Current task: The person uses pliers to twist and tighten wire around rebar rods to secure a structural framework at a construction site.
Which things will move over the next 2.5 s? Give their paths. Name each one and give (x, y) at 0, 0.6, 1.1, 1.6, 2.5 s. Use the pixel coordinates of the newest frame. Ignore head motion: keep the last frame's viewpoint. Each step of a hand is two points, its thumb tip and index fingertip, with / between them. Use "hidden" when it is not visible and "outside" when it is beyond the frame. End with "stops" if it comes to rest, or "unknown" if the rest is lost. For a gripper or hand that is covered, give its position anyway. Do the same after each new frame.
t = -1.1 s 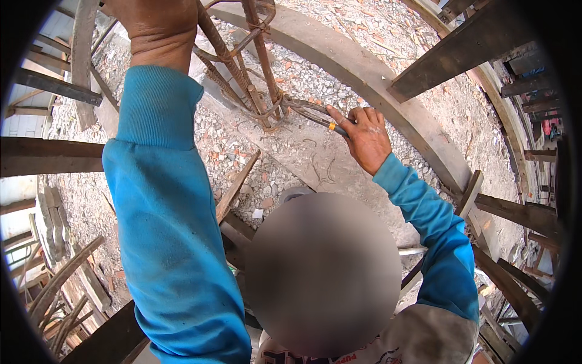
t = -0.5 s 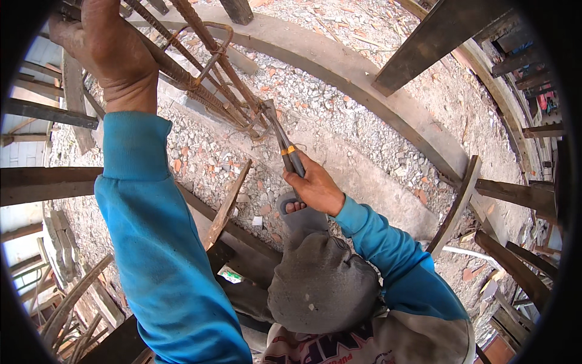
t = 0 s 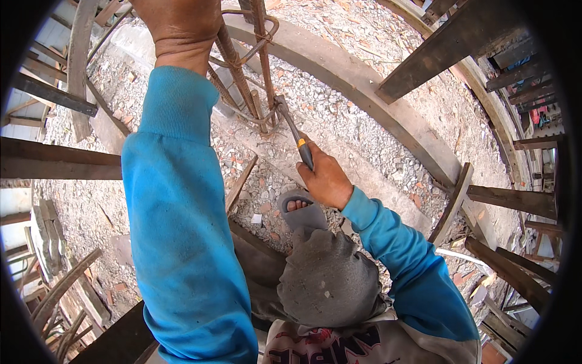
pliers with gray and yellow handles: (296, 134) (284, 142) (294, 142) (315, 109) (321, 164)
right hand: (303, 164)/(306, 131) (276, 163)/(284, 176) (297, 162)/(308, 171) (329, 123)/(333, 120) (323, 183)/(319, 180)

